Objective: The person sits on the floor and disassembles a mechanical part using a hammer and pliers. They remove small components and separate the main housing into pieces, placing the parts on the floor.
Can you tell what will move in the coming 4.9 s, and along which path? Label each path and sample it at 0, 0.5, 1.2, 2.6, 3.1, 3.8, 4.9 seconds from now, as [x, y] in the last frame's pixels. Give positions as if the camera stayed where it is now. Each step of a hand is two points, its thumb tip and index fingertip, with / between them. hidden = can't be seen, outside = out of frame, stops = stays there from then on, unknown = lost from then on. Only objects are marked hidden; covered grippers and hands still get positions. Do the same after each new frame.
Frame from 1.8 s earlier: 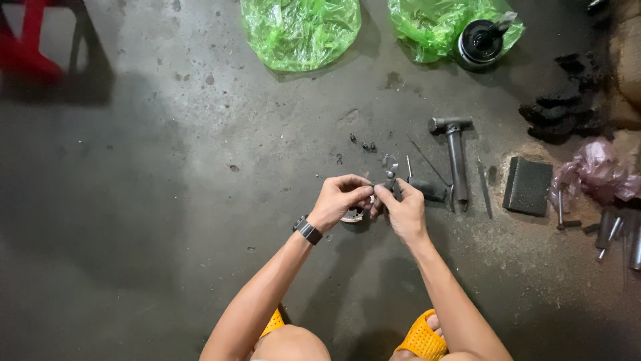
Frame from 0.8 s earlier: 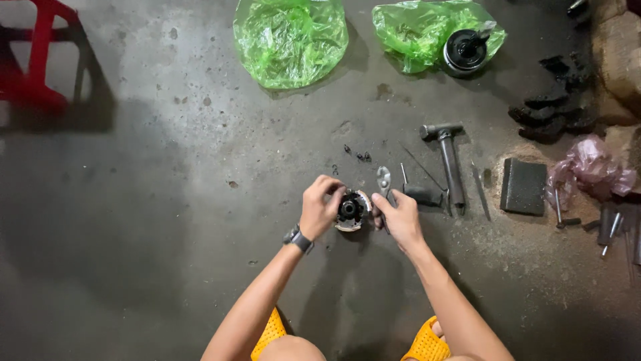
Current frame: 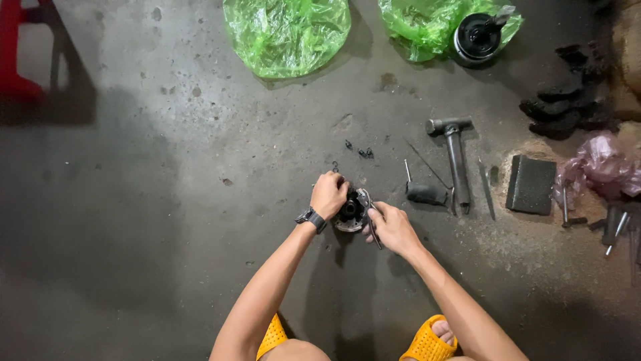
left hand: [347, 183]/[343, 182] [349, 188]/[347, 185] [350, 188]/[345, 187] [349, 193]/[347, 191] [349, 193]/[348, 191] [348, 202]/[351, 188] [348, 201]/[350, 188]
right hand: [372, 210]/[367, 210] [373, 198]/[369, 202] [372, 200]/[367, 205] [367, 197]/[367, 209] stops

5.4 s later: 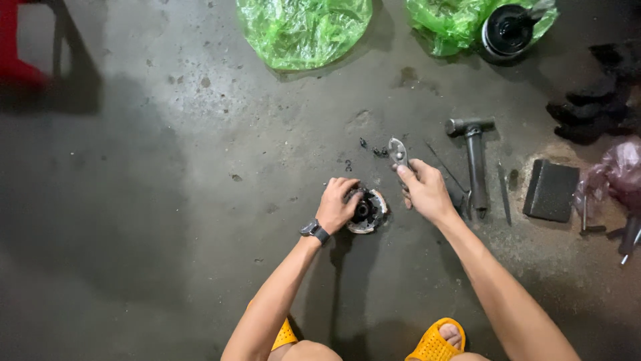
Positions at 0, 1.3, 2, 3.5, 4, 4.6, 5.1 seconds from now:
metal pliers: [402, 164] [377, 203] [377, 199] [376, 198] [378, 198] [378, 197] [365, 180]
left hand: [358, 195]/[358, 183] [355, 196]/[358, 184] [356, 196]/[357, 185] [357, 196]/[358, 185] [356, 196]/[358, 185] [357, 195]/[359, 184] [368, 223]/[351, 179]
right hand: [399, 171]/[397, 174] [378, 193]/[377, 204] [376, 189]/[377, 203] [375, 192]/[378, 202] [376, 193]/[380, 201] [375, 191]/[382, 200] [374, 167]/[377, 173]

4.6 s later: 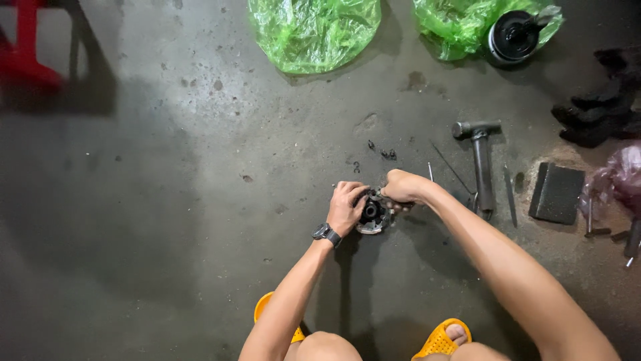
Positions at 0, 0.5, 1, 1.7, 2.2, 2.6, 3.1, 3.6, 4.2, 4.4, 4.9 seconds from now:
round metal clutch assembly: [372, 212] [371, 202] [367, 200] [364, 197] [365, 196] [364, 198] [362, 197] stops
metal pliers: [387, 201] [373, 183] [390, 195] [382, 197] [382, 199] [381, 199] [380, 199] [380, 199] [380, 201] [395, 198] [417, 202]
black-handled tool with thin metal shaft: [452, 191] [452, 191] [452, 191] [452, 191] [452, 191] [452, 191] [452, 191] [452, 191] [452, 191] [452, 191] [461, 180]
left hand: [365, 198]/[368, 187] [377, 226]/[360, 182] [365, 183]/[368, 176] [366, 183]/[368, 175] [362, 170]/[357, 169] [366, 175]/[365, 170] [360, 173]/[363, 171] [362, 174]/[359, 170] [352, 187]/[358, 179] [352, 188]/[352, 173] [350, 177]/[350, 170]
right hand: [384, 195]/[390, 204] [383, 171]/[386, 176] [395, 201]/[398, 203] [385, 204]/[388, 204] [385, 204]/[389, 204] [385, 204]/[389, 205] [385, 205]/[389, 204] [385, 205]/[389, 205] [386, 206]/[389, 206] [404, 207]/[408, 201] [431, 191]/[441, 174]

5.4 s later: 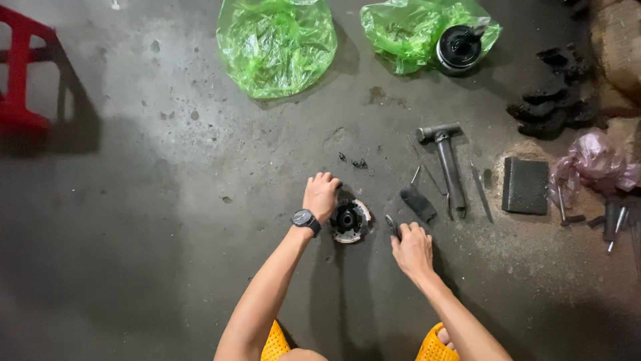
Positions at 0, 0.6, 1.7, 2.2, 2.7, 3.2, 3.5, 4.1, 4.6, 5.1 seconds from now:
metal pliers: [393, 227] [390, 184] [414, 181] [380, 202] [346, 208] [342, 209] [343, 208] [347, 212] [353, 210] [366, 204]
left hand: [334, 191]/[337, 185] [347, 190]/[348, 184] [297, 190]/[297, 182] [319, 185]/[323, 180] [333, 199]/[333, 194] [332, 204]/[329, 200] [334, 204]/[331, 200] [337, 209]/[333, 205] [321, 205]/[321, 202] [333, 204]/[332, 204]
right hand: [393, 238]/[402, 233] [371, 195]/[368, 189] [398, 187]/[400, 171] [376, 209]/[365, 213] [348, 212]/[352, 222] [344, 216]/[350, 219] [346, 215]/[354, 223] [348, 218]/[352, 224] [355, 217]/[362, 226] [368, 210]/[370, 219]

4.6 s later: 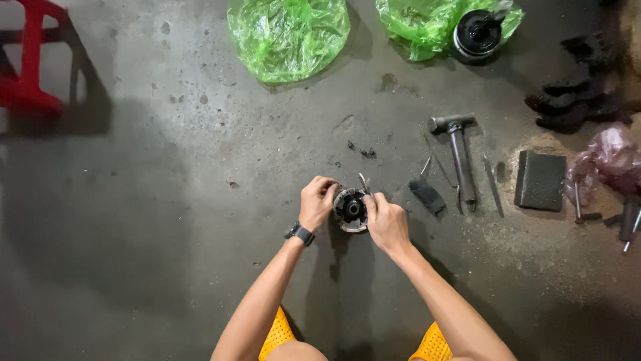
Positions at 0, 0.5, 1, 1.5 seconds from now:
metal pliers: [367, 191] [381, 185] [376, 209] [371, 213]
left hand: [334, 184]/[334, 181] [345, 184]/[343, 184] [352, 191]/[351, 189] [351, 204]/[352, 194]
right hand: [368, 197]/[375, 206] [383, 190]/[384, 200] [377, 200]/[373, 205] [372, 201]/[371, 213]

